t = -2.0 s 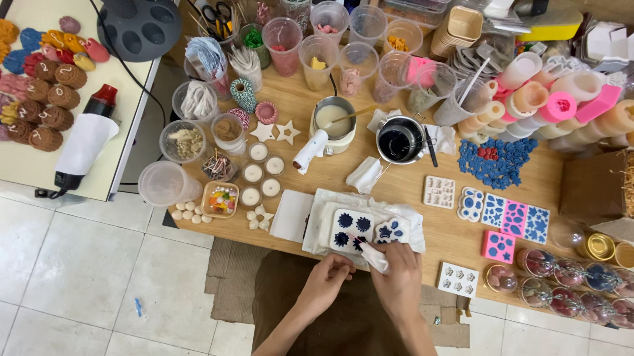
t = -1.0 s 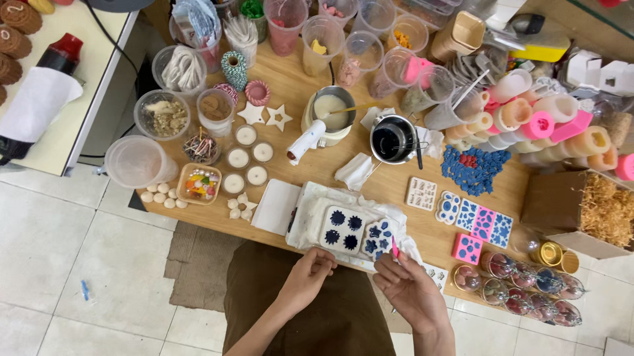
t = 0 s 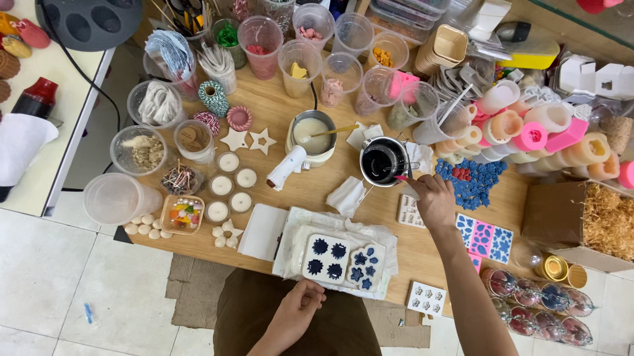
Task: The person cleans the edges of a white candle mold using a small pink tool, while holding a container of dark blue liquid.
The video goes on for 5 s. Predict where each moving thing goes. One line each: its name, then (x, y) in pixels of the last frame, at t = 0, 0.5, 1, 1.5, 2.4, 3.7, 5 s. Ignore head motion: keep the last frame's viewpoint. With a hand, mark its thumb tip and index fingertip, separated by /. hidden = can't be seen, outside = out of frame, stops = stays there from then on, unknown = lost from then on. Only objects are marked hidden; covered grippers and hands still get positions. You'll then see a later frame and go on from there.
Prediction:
small pink tool: (401, 178) (405, 178) (406, 172) (403, 178) (394, 175) hidden (420, 264)
crumpled white tissue: (411, 191) (416, 190) (423, 185) (424, 174) (410, 183) (437, 200) (414, 285)
right hand: (420, 191)/(409, 178) (427, 191)/(414, 179) (423, 187)/(421, 174) (414, 179)/(421, 189) (408, 184)/(408, 175) (431, 200)/(433, 188) (388, 285)/(404, 272)

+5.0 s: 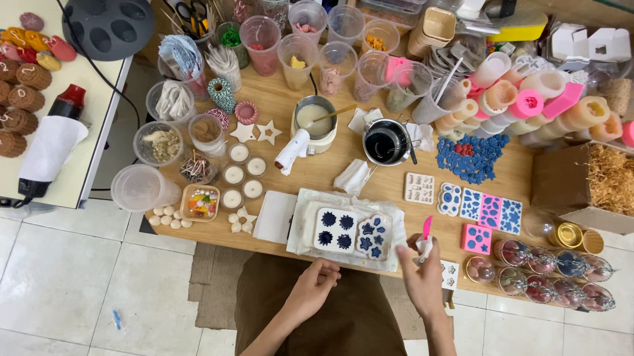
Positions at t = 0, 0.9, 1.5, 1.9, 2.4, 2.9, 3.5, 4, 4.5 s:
small pink tool: (427, 227) (390, 225) (421, 226) (432, 232) (460, 247) (465, 236) (445, 230) (420, 224) (427, 220)
crumpled white tissue: (423, 248) (398, 241) (412, 246) (424, 252) (456, 259) (460, 248) (439, 249) (413, 240) (422, 236)
scalloped white mold with blue flowers: (373, 237) (376, 238) (372, 236) (382, 238) (417, 244) (428, 241) (442, 233) (442, 233) (450, 233)
left hand: (333, 274)/(335, 272) (334, 276)/(335, 273) (326, 275)/(327, 272) (322, 273)/(323, 271) (318, 273)/(319, 272) (318, 276)/(318, 274) (318, 278)/(319, 276) (325, 280)/(325, 277) (325, 280)/(325, 279)
right hand: (397, 250)/(412, 238) (370, 255)/(399, 227) (391, 240)/(388, 237) (402, 243)/(409, 250) (435, 250)/(433, 249) (441, 241)/(438, 242) (428, 242)/(435, 243) (407, 241)/(424, 232) (414, 237)/(431, 227)

